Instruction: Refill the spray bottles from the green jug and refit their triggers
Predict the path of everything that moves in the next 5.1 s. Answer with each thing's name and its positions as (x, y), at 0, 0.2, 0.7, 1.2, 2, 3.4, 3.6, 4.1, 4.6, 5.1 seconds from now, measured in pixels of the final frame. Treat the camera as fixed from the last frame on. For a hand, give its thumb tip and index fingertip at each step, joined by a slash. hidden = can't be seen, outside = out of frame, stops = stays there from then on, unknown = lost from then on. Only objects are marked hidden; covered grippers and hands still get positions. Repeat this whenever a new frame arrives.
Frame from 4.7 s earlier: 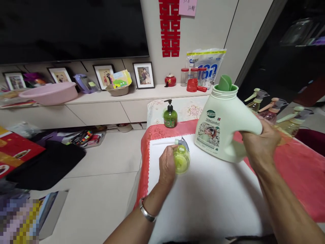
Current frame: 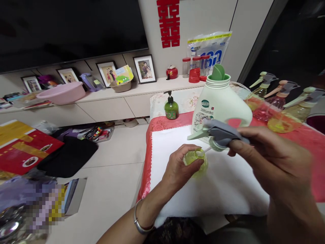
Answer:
yellow translucent spray bottle: (196, 162) (195, 162) (195, 162) (196, 163) (196, 164) (197, 163) (196, 154) stops
grey and green spray trigger head: hidden (202, 140) (197, 142) (196, 145) (199, 147) (199, 146) (199, 137) (198, 132) stops
left hand: (203, 160)/(202, 149) (203, 159)/(201, 148) (200, 157)/(198, 145) (201, 157)/(200, 147) (202, 155)/(202, 150) (206, 167)/(200, 148) (205, 158)/(199, 141) (193, 147)/(194, 134) (195, 142)/(194, 135) (195, 141)/(196, 136)

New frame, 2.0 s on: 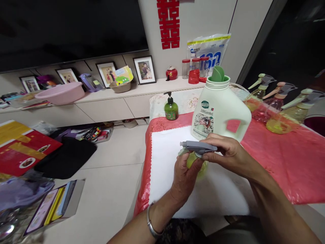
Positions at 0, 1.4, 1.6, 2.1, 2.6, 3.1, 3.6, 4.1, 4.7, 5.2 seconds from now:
yellow translucent spray bottle: (196, 165) (197, 164) (196, 155) stops
grey and green spray trigger head: (199, 148) (199, 147) (199, 138) (198, 133) stops
left hand: (202, 156)/(202, 151) (206, 168)/(200, 149) (205, 159)/(199, 142) (193, 148)/(194, 135) (194, 143)/(194, 136) (194, 142)/(195, 137) (196, 143)/(197, 137) (198, 141)/(198, 135) (195, 141)/(198, 135) (198, 142)/(197, 134)
right hand: (201, 154)/(196, 147) (200, 156)/(197, 151) (199, 147)/(196, 141) (197, 140)/(197, 136) (199, 139)/(195, 137) (199, 141)/(196, 137) (202, 142)/(197, 138) (200, 143)/(199, 139) (200, 141)/(196, 136) (202, 143)/(199, 140)

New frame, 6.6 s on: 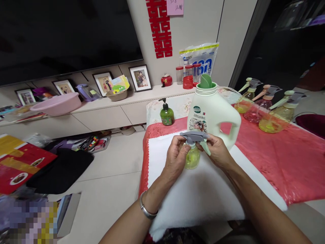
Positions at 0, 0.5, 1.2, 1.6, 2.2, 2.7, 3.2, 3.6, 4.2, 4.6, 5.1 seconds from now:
right hand: (195, 143)/(197, 144) (195, 145)/(192, 143) (192, 146)/(190, 140) (190, 147)/(189, 139) (188, 146)/(195, 145) (191, 147)/(195, 146) (192, 145)/(197, 151) (191, 145)/(196, 150) (192, 145)/(192, 145) (191, 146)/(190, 141) (190, 147)/(188, 143)

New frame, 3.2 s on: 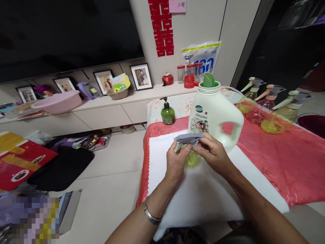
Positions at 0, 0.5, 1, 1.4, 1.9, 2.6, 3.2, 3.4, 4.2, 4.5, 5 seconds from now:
left hand: (191, 144)/(187, 138) (190, 162)/(183, 152) (196, 153)/(188, 139) (196, 152)/(187, 138) (195, 153)/(187, 138) (196, 152)/(188, 137) (195, 152)/(188, 137) (195, 151)/(188, 137) (195, 152)/(190, 139) stops
right hand: (193, 144)/(198, 151) (192, 145)/(197, 150) (193, 145)/(193, 145) (192, 146)/(191, 140) (192, 147)/(189, 143) (190, 147)/(191, 142) (190, 147)/(194, 144) (191, 147)/(189, 144) stops

